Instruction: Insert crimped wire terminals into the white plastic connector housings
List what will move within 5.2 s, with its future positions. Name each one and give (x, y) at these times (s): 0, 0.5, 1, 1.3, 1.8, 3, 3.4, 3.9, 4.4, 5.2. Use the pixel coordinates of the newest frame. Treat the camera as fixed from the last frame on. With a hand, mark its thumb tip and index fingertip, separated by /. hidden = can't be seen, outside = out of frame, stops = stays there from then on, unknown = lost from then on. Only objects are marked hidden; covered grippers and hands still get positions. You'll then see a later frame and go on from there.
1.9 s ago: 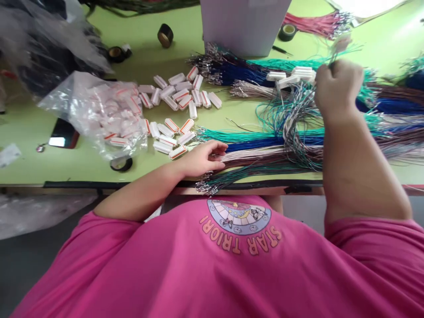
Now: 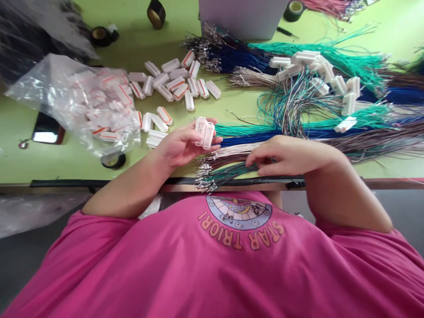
white connector housing: (208, 135) (206, 138) (211, 139) (212, 144) (215, 142) (213, 140) (216, 144) (212, 139) (212, 143) (214, 147)
white connector housing: (199, 130) (197, 130) (199, 135) (200, 137) (203, 136) (200, 135) (203, 140) (198, 136) (198, 137) (202, 138)
dark green crimped wire: (250, 163) (225, 145) (226, 144) (227, 146) (228, 148) (224, 147) (224, 151) hidden hidden hidden
brown crimped wire: hidden hidden hidden hidden hidden hidden hidden (231, 155) (236, 154) (225, 147)
left hand: (202, 142)/(216, 124) (207, 138)/(215, 121) (214, 153)/(217, 126) (214, 145)/(217, 124) (217, 148)/(219, 133) (218, 149)/(215, 131) (222, 156)/(218, 137) (213, 152)/(213, 132) (213, 155)/(215, 135) (217, 151)/(217, 134)
right hand: (255, 171)/(248, 171) (225, 147)/(224, 151) (226, 145)/(224, 150) (229, 145)/(229, 154) (228, 149)/(231, 158) (224, 148)/(226, 155) (218, 155)/(224, 156) (238, 155)/(237, 159) (242, 159)/(237, 162) (229, 146)/(222, 151)

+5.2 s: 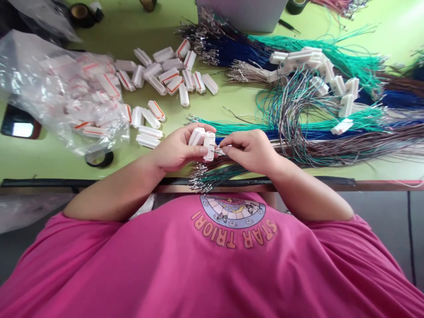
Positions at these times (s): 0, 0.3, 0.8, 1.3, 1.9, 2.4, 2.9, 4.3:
white crimped wire: hidden hidden hidden (229, 146) (230, 136) (224, 147) (219, 152) hidden
left hand: (213, 152)/(213, 133) (211, 151)/(211, 132) (217, 159)/(213, 139) (212, 159)/(210, 140) (211, 157)/(210, 138) (213, 154)/(210, 135) (220, 157)/(214, 141) (214, 150)/(212, 133)
right hand: (226, 147)/(219, 151) (227, 147)/(222, 153) (219, 150)/(217, 157) (234, 143)/(231, 148) (236, 137)/(224, 134) (227, 147)/(224, 152) (221, 154)/(219, 154) (232, 143)/(226, 148)

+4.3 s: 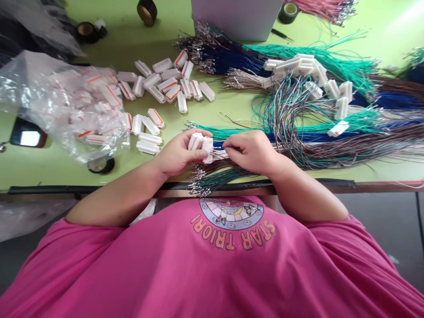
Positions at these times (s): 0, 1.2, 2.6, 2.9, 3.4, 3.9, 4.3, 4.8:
white connector housing: (207, 150) (208, 156) (208, 153) (208, 152) (210, 156) (266, 77) (308, 63) hidden
white connector housing: (195, 141) (199, 149) (196, 143) (196, 143) (199, 147) (203, 148) (199, 143) (202, 142)
green crimped wire: hidden (232, 126) (223, 146) (223, 149) (218, 151) hidden hidden hidden
left hand: (211, 155)/(209, 138) (212, 162)/(210, 149) (211, 158)/(209, 141) (213, 157)/(210, 141) (216, 161)/(214, 146) (216, 158)/(217, 143) (216, 157)/(209, 148) (208, 154)/(209, 137)
right hand: (228, 148)/(224, 152) (234, 126)/(232, 129) (226, 147)/(222, 151) (224, 149)/(226, 158) (217, 150)/(223, 161) (267, 100)/(270, 107) (315, 66)/(313, 74) (238, 172)/(241, 176)

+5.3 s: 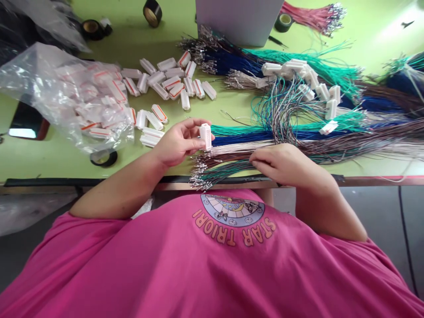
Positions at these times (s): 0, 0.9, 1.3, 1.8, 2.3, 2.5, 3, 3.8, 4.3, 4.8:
white connector housing: (205, 137) (208, 139) (208, 142) (211, 145) (205, 153) (205, 151) (205, 152) (208, 150) stops
dark green crimped wire: (252, 161) (222, 144) (221, 147) (217, 152) hidden hidden hidden hidden hidden hidden
brown crimped wire: hidden hidden hidden hidden (232, 157) (231, 155) (228, 150) (221, 148) (223, 150) (222, 151)
left hand: (208, 142)/(211, 126) (212, 145)/(214, 127) (214, 147)/(216, 131) (217, 156)/(216, 141) (210, 165)/(212, 148) (210, 163)/(212, 145) (209, 166)/(213, 148) (211, 160)/(214, 141) (211, 157)/(214, 140) (214, 158)/(213, 139)
right hand: (256, 162)/(254, 167) (223, 144)/(220, 150) (221, 149)/(220, 153) (213, 158)/(215, 161) (238, 157)/(235, 161) (233, 156)/(233, 160) (231, 153)/(227, 156) (220, 149)/(217, 154) (225, 150)/(220, 156) (223, 152)/(224, 158)

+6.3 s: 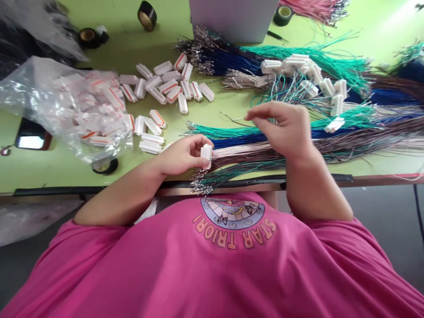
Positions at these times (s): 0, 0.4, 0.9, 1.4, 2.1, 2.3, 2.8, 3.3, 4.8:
white crimped wire: hidden (230, 148) (238, 146) (220, 150) (222, 150) (218, 152) (219, 153) (219, 151) hidden
left hand: (213, 167)/(211, 150) (208, 173)/(214, 160) (207, 173)/(214, 158) (213, 161)/(215, 143) (214, 158)/(213, 143) (216, 160)/(214, 145) (217, 157)/(213, 143) (217, 158)/(212, 141) (213, 167)/(217, 154)
right hand: (251, 120)/(240, 120) (235, 149)/(233, 154) (247, 147)/(241, 153) (221, 153)/(216, 158) (223, 152)/(225, 158) (221, 155)/(220, 159) (220, 154)/(220, 158) (221, 151)/(221, 158) (248, 138)/(245, 141)

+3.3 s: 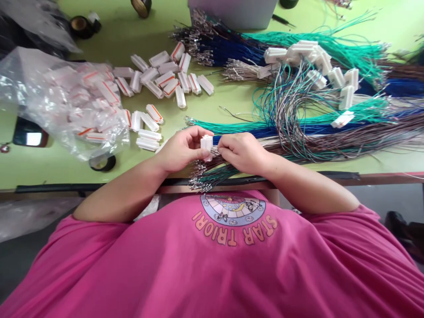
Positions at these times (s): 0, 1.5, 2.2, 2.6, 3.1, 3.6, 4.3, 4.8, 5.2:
white connector housing: (207, 148) (207, 157) (207, 157) (207, 157) (207, 149) (208, 145) (210, 146) (205, 144) (206, 150)
blue crimped wire: hidden (249, 132) (246, 137) (246, 141) (219, 147) (223, 142) (219, 144) hidden hidden
left hand: (215, 156)/(211, 138) (212, 165)/(216, 151) (212, 165)/(215, 150) (212, 165)/(216, 151) (214, 159)/(215, 143) (215, 151)/(215, 135) (218, 150)/(217, 137) (213, 152)/(213, 136) (211, 156)/(213, 142)
right hand: (220, 148)/(220, 155) (249, 134)/(246, 138) (251, 137)/(249, 142) (250, 142)/(246, 147) (226, 152)/(218, 154) (226, 144)/(225, 148) (220, 146)/(219, 148) (232, 121)/(227, 126) (237, 124)/(231, 126)

